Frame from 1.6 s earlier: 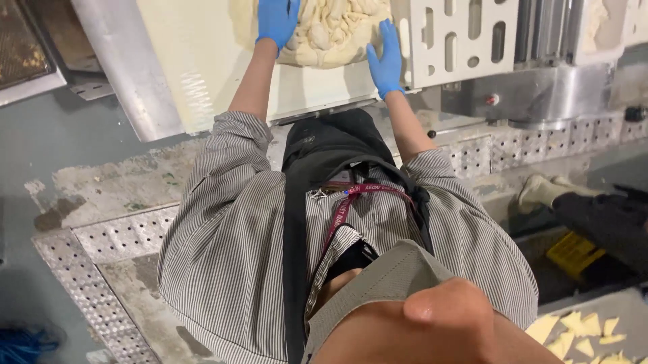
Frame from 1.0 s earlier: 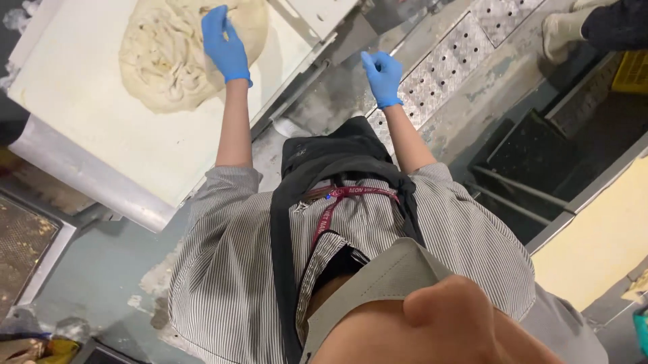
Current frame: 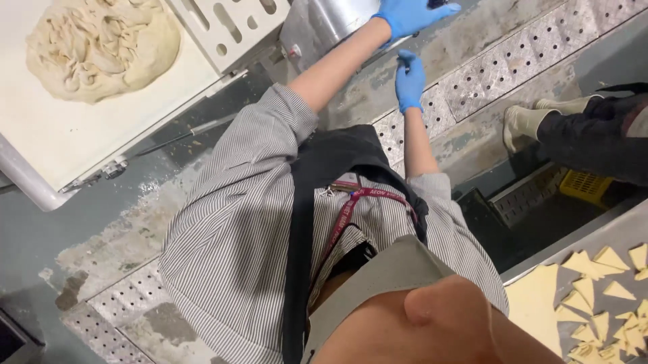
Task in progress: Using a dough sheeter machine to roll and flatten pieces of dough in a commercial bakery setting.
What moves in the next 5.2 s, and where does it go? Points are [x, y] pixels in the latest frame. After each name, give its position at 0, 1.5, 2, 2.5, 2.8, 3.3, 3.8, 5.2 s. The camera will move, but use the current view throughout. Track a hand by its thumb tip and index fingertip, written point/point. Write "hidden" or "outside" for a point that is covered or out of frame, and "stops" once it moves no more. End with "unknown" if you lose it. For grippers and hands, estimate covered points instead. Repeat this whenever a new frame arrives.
thickness lever with black ball knob: hidden [268, 79] [268, 79] [268, 79] [268, 79] [271, 89] [264, 84] [299, 69]
metal direction control bar: hidden [316, 76] [322, 75] [323, 72] [328, 74] [333, 75] [331, 73] [345, 74]
right hand: [404, 63]/[404, 55] [381, 72]/[391, 31] [382, 72]/[393, 32] [382, 68]/[393, 29] [384, 70]/[394, 31] [383, 68]/[389, 34] [381, 67]/[387, 35] [395, 62]/[405, 51]

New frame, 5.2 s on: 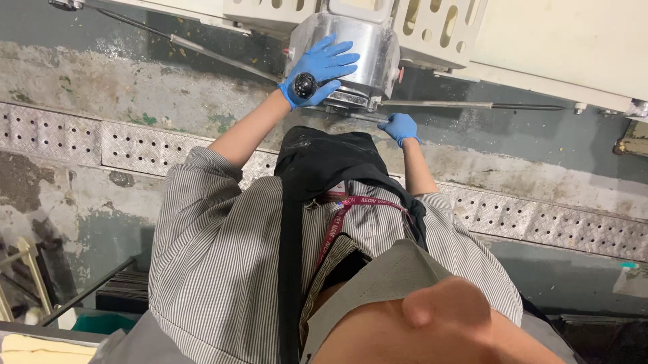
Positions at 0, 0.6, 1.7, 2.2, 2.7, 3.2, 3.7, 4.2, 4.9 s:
thickness lever with black ball knob: [304, 86] [304, 87] [338, 98] [337, 99] [337, 96] [330, 97] [330, 96] stops
metal direction control bar: [342, 114] [342, 113] [326, 110] [326, 111] [326, 110] [341, 114] stops
left hand: [339, 84]/[355, 69] [338, 83]/[355, 70] [364, 110]/[381, 91] [363, 111]/[378, 96] [357, 100]/[377, 95] [359, 92]/[374, 87] [354, 95]/[373, 88] [359, 94]/[374, 89] [352, 91]/[374, 85]
right hand: [376, 125]/[387, 121] [377, 125]/[388, 119] [362, 128]/[375, 108] [362, 127]/[374, 107] [363, 128]/[376, 109] [373, 127]/[385, 121] [375, 126]/[386, 119] [380, 124]/[386, 116] [379, 123]/[386, 115]

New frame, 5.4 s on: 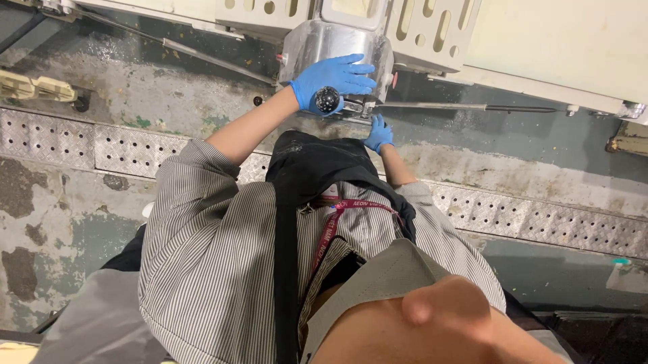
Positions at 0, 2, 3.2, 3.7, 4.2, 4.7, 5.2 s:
thickness lever with black ball knob: [326, 99] [334, 113] [342, 108] [329, 91] [302, 72] [281, 53] [283, 52]
metal direction control bar: [322, 115] [322, 122] [336, 123] [333, 117] [301, 112] [293, 100] [297, 100]
left hand: [348, 100]/[370, 94] [351, 113]/[372, 106] [350, 106]/[358, 105] [333, 98]/[349, 93] [320, 89]/[329, 80] [309, 58]/[313, 58] [303, 61]/[315, 52]
right hand: [364, 137]/[376, 118] outside/[409, 1] [367, 120]/[372, 131] [359, 113]/[374, 123] [352, 119]/[359, 122] [345, 110]/[351, 111] [347, 111]/[350, 105]

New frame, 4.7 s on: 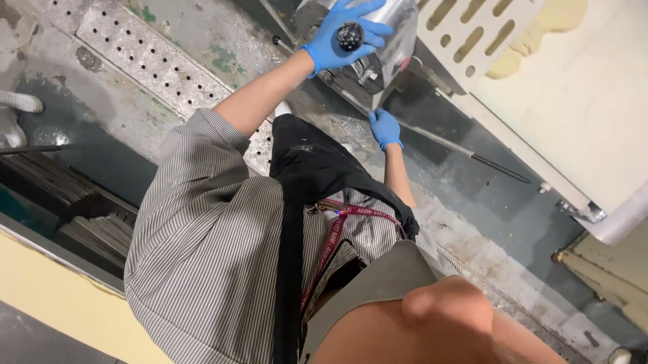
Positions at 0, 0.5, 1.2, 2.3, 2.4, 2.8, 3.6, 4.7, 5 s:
thickness lever with black ball knob: [350, 36] [349, 35] [344, 37] [339, 44] [339, 44] [338, 44] [341, 40] [357, 49] [358, 45]
metal direction control bar: [332, 85] [335, 86] [328, 79] [321, 73] [321, 74] [322, 74] [322, 71] [338, 83] [338, 81]
left hand: [374, 54]/[378, 55] [364, 53]/[379, 50] [359, 35]/[374, 43] [352, 49]/[374, 52] [352, 49]/[373, 52] [354, 44]/[376, 51] [358, 40]/[374, 47] [367, 54]/[375, 56] [371, 50]/[375, 53]
right hand: [369, 114]/[373, 117] [370, 115]/[375, 111] [363, 114]/[371, 113] [349, 127]/[365, 102] [349, 127]/[365, 102] [349, 126]/[365, 101] [351, 123]/[366, 99] [364, 110]/[371, 111] [364, 110]/[372, 108]

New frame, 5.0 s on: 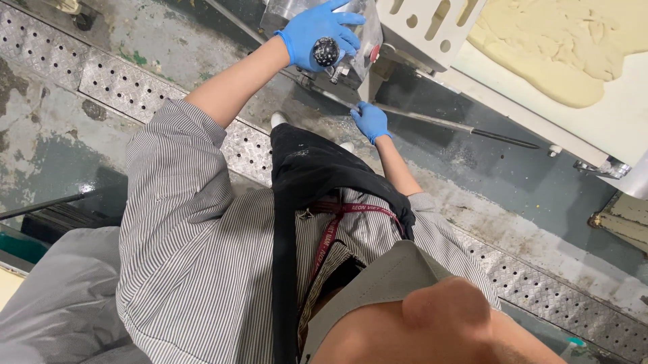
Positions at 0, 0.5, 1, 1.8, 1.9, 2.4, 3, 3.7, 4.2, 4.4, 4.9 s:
thickness lever with black ball knob: [325, 52] [324, 50] [322, 49] [323, 51] [324, 52] [323, 55] [336, 69] [337, 64] stops
metal direction control bar: [316, 89] [313, 87] [313, 86] [312, 87] [312, 87] [312, 87] [301, 81] stops
left hand: [339, 54]/[343, 56] [330, 53]/[342, 55] [328, 56]/[345, 54] [329, 56]/[341, 56] [330, 54]/[341, 56] [331, 57]/[342, 57] [335, 72]/[348, 62] [340, 75]/[352, 61] [340, 65]/[350, 56] stops
right hand: [350, 111]/[357, 108] [350, 110]/[356, 106] [350, 110]/[356, 105] [349, 111]/[356, 104] [350, 111]/[356, 104] [349, 114]/[355, 109] [341, 128]/[353, 98] stops

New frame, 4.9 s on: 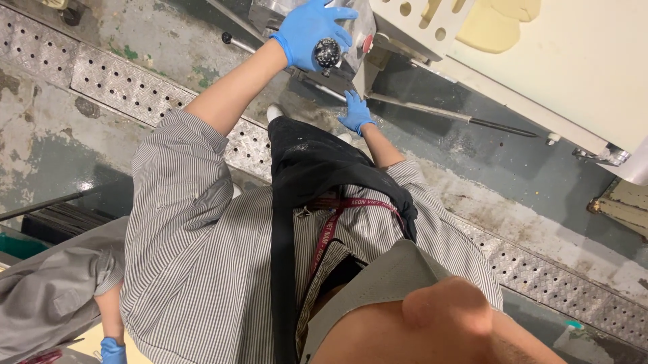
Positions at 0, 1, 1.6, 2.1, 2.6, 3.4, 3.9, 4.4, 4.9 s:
metal direction control bar: [294, 72] [298, 76] [309, 83] [309, 79] [309, 81] [306, 79] stops
right hand: [337, 119]/[347, 88] [341, 120]/[350, 91] [345, 106]/[355, 106] [349, 101]/[349, 93] stops

